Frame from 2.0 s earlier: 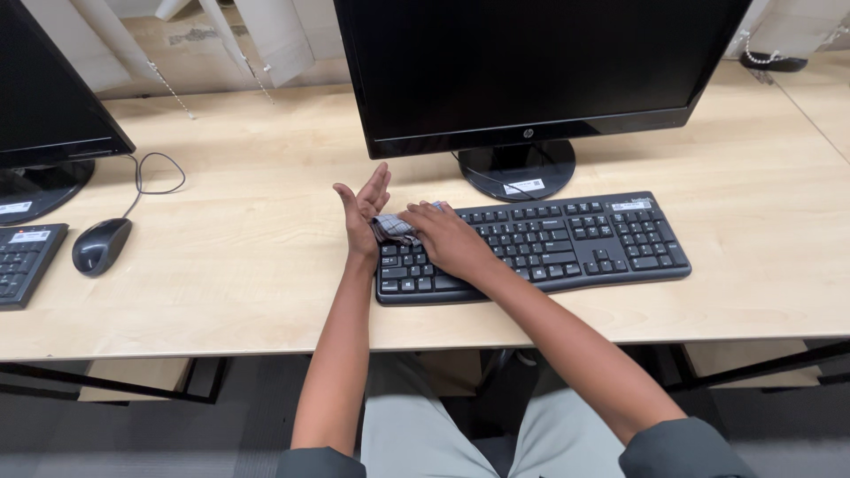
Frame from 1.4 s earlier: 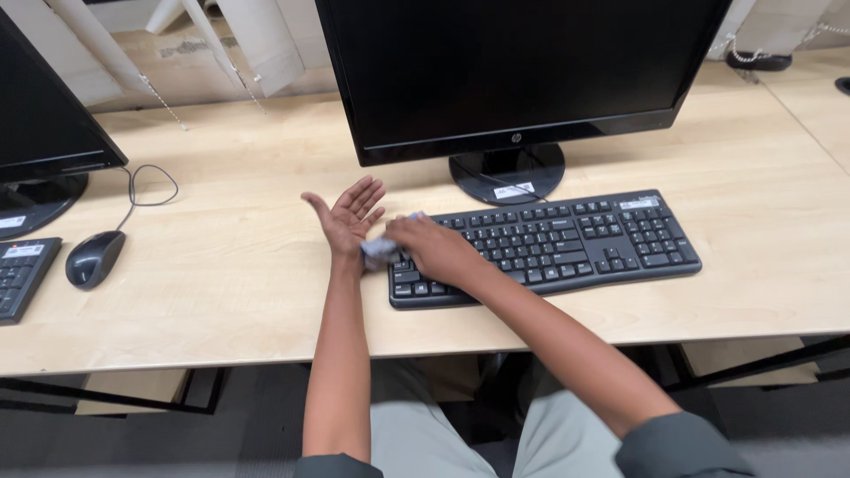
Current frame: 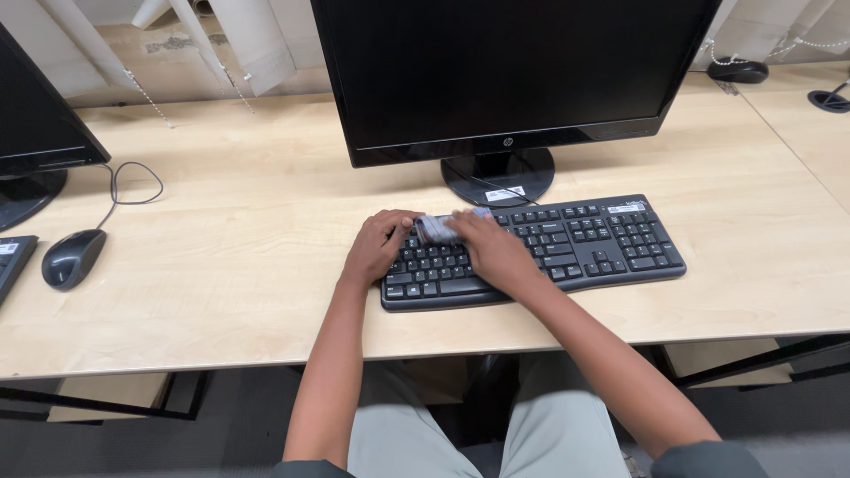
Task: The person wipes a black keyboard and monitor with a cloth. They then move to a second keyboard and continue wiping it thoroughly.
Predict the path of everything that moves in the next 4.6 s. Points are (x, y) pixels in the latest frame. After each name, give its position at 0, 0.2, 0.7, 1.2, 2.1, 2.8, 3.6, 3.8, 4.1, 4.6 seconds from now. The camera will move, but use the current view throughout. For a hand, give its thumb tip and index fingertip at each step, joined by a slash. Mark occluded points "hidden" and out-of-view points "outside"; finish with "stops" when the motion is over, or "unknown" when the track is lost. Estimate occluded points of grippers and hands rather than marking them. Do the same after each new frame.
blue-grey checked cloth: (442, 228) (462, 262) (473, 241) (486, 219) (554, 262) (574, 245) (607, 200) (593, 211) (621, 201) (585, 208)
left hand: (413, 215)/(421, 219) (416, 218)/(421, 221) (418, 218)/(422, 220) (419, 220)/(422, 221) (524, 319)/(512, 209) (518, 315)/(513, 208) (518, 314)/(510, 208) (516, 314)/(505, 209) (519, 313)/(502, 210) (556, 239)/(506, 207)
right hand: (470, 239)/(448, 218) (493, 281)/(468, 259) (506, 263)/(481, 236) (516, 230)/(495, 208) (577, 283)/(560, 253) (604, 260)/(584, 236) (638, 212)/(618, 191) (622, 225)/(606, 203) (649, 218)/(634, 194) (615, 224)/(602, 203)

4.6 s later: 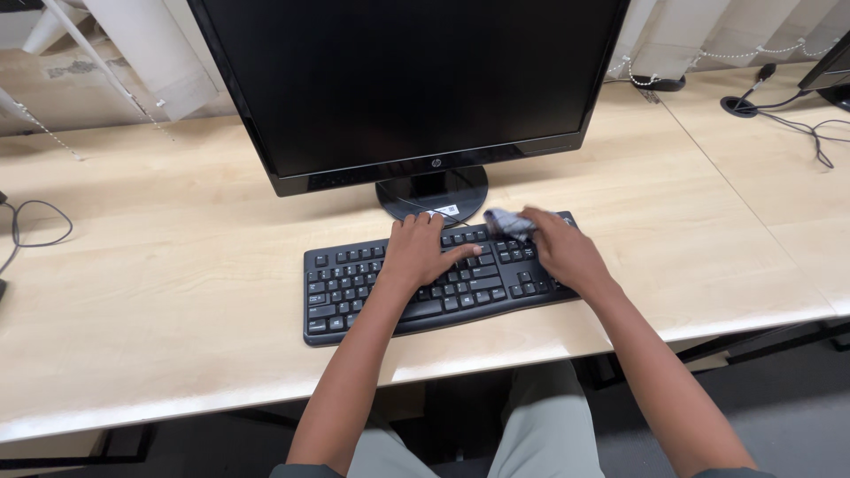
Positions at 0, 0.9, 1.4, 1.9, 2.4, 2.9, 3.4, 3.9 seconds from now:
blue-grey checked cloth: (510, 223) (519, 194) (564, 194) (574, 200) (574, 203) (579, 198) (625, 182) (745, 174)
black keyboard with rounded edges: (454, 276) (421, 277) stops
left hand: (481, 258)/(434, 226) (489, 188)/(494, 185) (536, 188)/(539, 181) (559, 195)/(541, 188) (558, 201)/(539, 187) (558, 201)/(537, 188) (598, 178)/(575, 165) (716, 168)/(686, 157)
right hand: (538, 238)/(525, 217) (546, 186)/(534, 179) (573, 196)/(565, 185) (582, 199)/(578, 184) (583, 203)/(579, 185) (586, 200)/(584, 181) (635, 190)/(632, 174) (757, 180)/(753, 167)

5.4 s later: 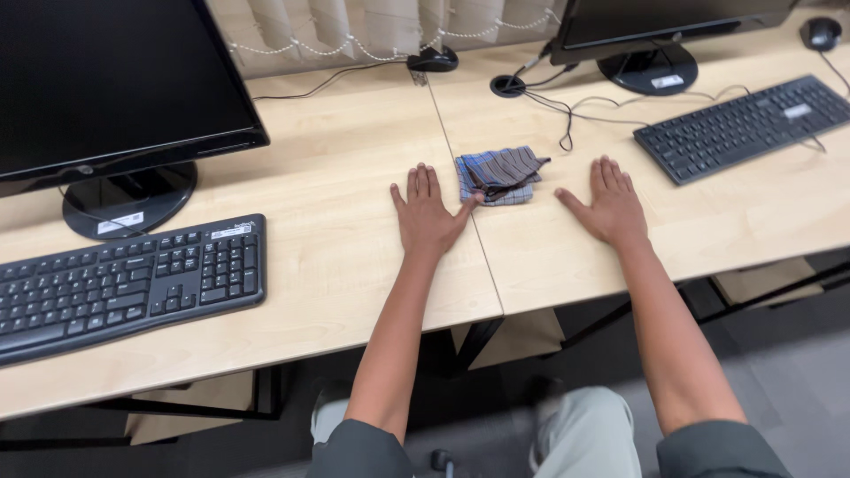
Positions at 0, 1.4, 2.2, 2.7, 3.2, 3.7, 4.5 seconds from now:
blue-grey checked cloth: (499, 177) (535, 163) (617, 155) (648, 124) (717, 113) (672, 129) (638, 152)
slim black rectangular keyboard: (746, 129) (746, 129) (746, 129) (746, 129) (810, 108) (745, 132) (690, 148)
left hand: (483, 198)/(429, 166) (532, 158)/(491, 154) (589, 141)/(579, 146) (633, 166)/(596, 143) (689, 192)/(639, 110) (595, 205)/(568, 123) (554, 150)/(505, 136)
right hand: (559, 193)/(601, 159) (591, 209)/(626, 182) (627, 155)/(630, 139) (662, 124)/(672, 115) (734, 112)/(744, 104) (694, 123)/(700, 109) (794, 117)/(784, 114)

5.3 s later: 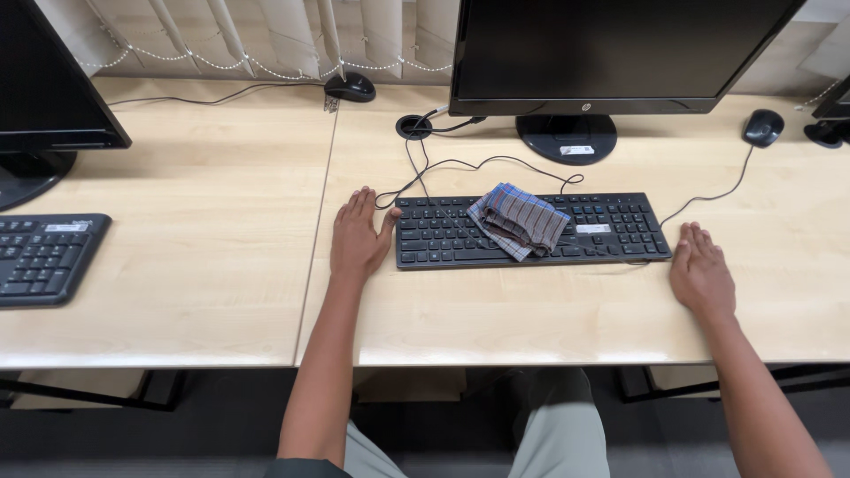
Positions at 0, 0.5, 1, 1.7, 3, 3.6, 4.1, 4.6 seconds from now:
blue-grey checked cloth: (518, 220) (518, 220) (518, 220) (583, 155) (511, 196) (486, 205) (438, 205) (440, 209)
slim black rectangular keyboard: (531, 231) (594, 227) (642, 237) (741, 227) (685, 215) (671, 220) (649, 216) (665, 219)
left hand: (400, 210)/(369, 190) (404, 202)/(375, 189) (434, 200)/(398, 200) (463, 187)/(451, 179) (428, 191)/(431, 195) (422, 185)/(419, 176) (387, 187)/(405, 170) (412, 181)/(424, 180)
right hand: (682, 244)/(688, 225) (686, 253)/(692, 243) (592, 197)/(600, 187) (590, 170)/(599, 154) (524, 225)/(513, 192) (495, 235)/(483, 202) (447, 238)/(427, 208) (451, 239)/(432, 209)

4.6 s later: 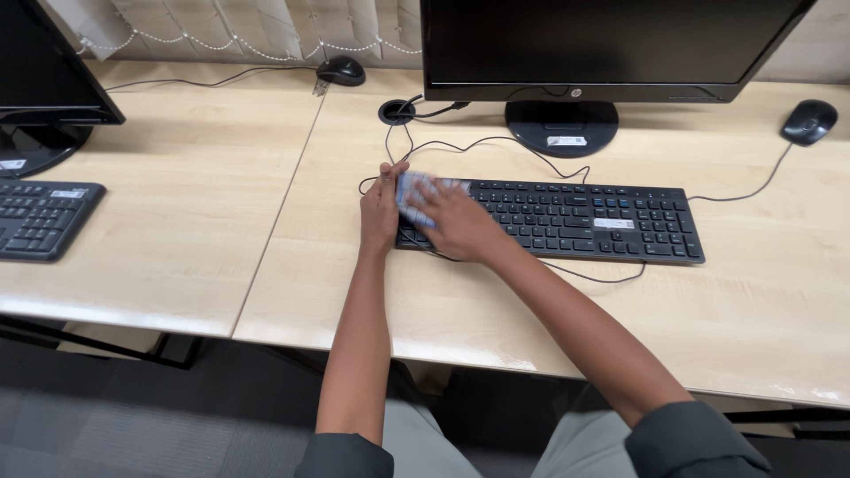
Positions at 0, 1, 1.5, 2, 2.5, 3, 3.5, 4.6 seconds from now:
blue-grey checked cloth: (418, 197) (419, 214) (430, 233) (463, 231) (514, 235) (538, 203) (557, 207) (581, 216)
left hand: (380, 166)/(404, 166) (374, 178)/(399, 157) (390, 180)/(404, 163) (432, 191)/(423, 175) (516, 277)/(504, 170) (510, 271)/(517, 171) (518, 275)/(514, 177) (519, 278)/(507, 183)
right hand: (420, 228)/(406, 196) (411, 240)/(404, 204) (439, 250)/(426, 222) (471, 249)/(460, 217) (523, 253)/(515, 221) (537, 222)/(536, 191) (561, 222)/(560, 192) (588, 233)/(589, 205)

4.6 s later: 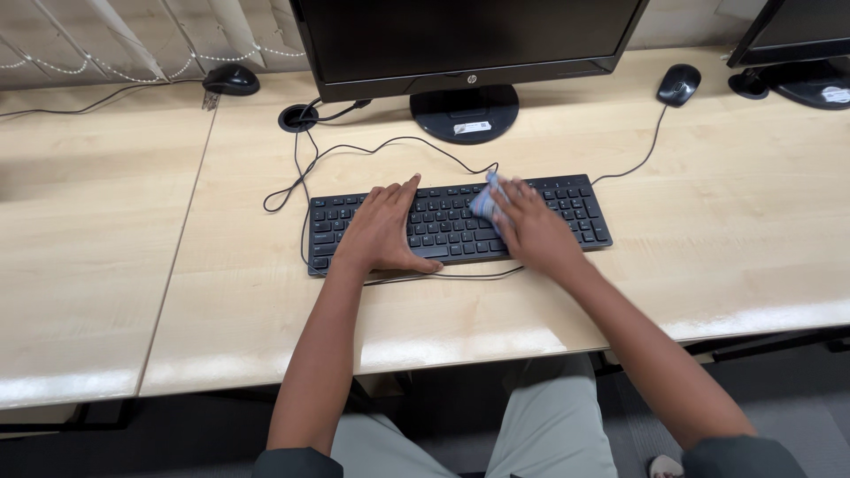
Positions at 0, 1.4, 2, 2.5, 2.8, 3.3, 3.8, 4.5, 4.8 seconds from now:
blue-grey checked cloth: (489, 199) (546, 179) (568, 178) (574, 190) (487, 203) (400, 202) (321, 200) (297, 211) (303, 257)
left hand: (435, 272)/(411, 176) (433, 275)/(413, 184) (434, 274)/(412, 183) (412, 229)/(383, 179) (314, 186)/(323, 172) (261, 187)/(291, 157) (243, 185)/(285, 155) (222, 190)/(282, 157) (223, 190)/(285, 157)
right hand: (497, 216)/(495, 187) (550, 185)/(551, 162) (570, 176)/(573, 160) (570, 197)/(583, 173) (489, 218)/(496, 191) (407, 217)/(403, 191) (332, 212)/(326, 186) (306, 220)/(299, 193) (315, 282)/(301, 253)

